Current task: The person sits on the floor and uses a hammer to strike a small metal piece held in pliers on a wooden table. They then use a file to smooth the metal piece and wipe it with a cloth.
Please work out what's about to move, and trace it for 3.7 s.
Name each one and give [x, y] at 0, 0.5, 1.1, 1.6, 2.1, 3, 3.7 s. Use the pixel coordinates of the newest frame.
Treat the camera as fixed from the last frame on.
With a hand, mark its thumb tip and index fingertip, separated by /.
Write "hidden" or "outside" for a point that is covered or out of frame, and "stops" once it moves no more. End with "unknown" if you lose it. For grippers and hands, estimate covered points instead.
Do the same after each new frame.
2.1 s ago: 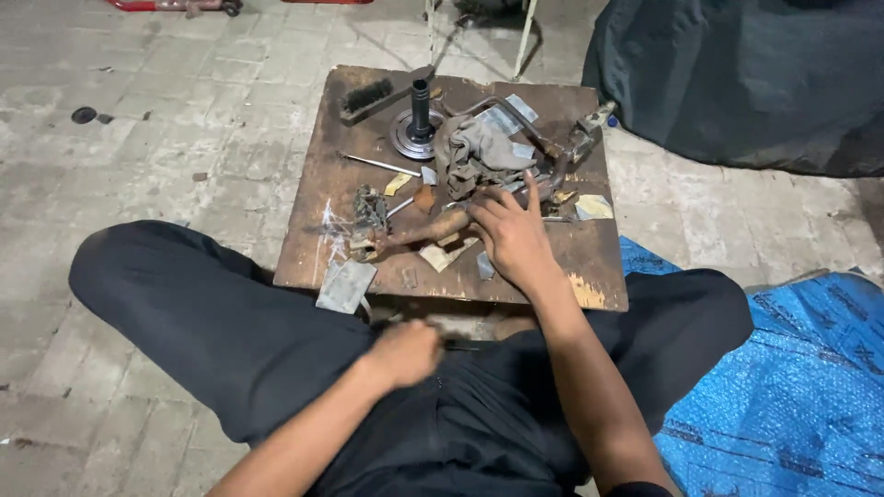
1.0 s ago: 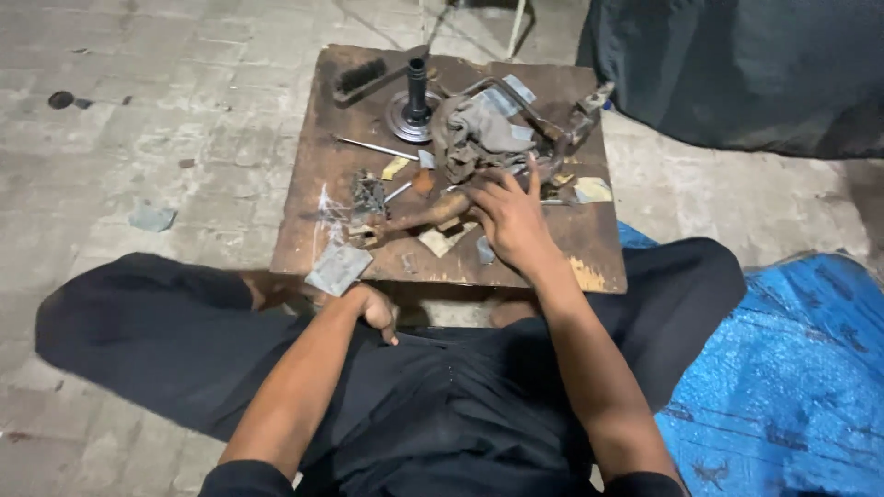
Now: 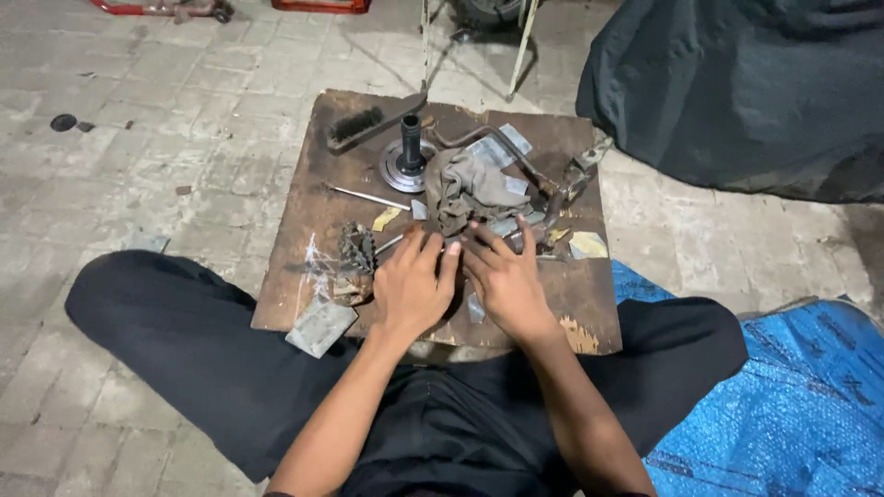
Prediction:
right hand: [461, 264]/[461, 254] [479, 251]/[479, 261] [508, 253]/[500, 232] [471, 264]/[472, 256] [481, 271]/[474, 252] [470, 283]/[465, 247] [470, 292]/[468, 253]

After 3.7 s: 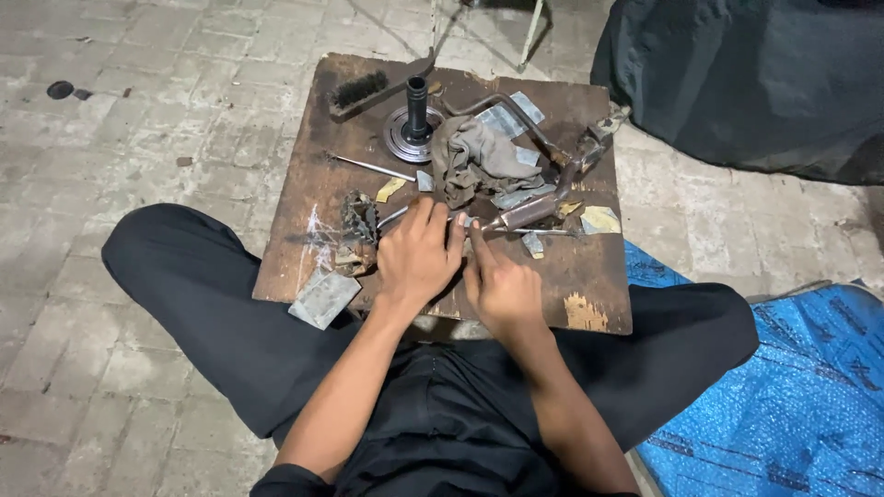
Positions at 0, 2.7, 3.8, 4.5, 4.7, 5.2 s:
large beige sandpaper scrap: hidden [440, 272] [466, 292] stops
left hand: [463, 216]/[442, 221] [484, 416]/[484, 393] [461, 210]/[448, 229] stops
right hand: [474, 266]/[473, 226] [480, 274]/[470, 230] [488, 278]/[475, 228] [474, 272]/[468, 225] stops

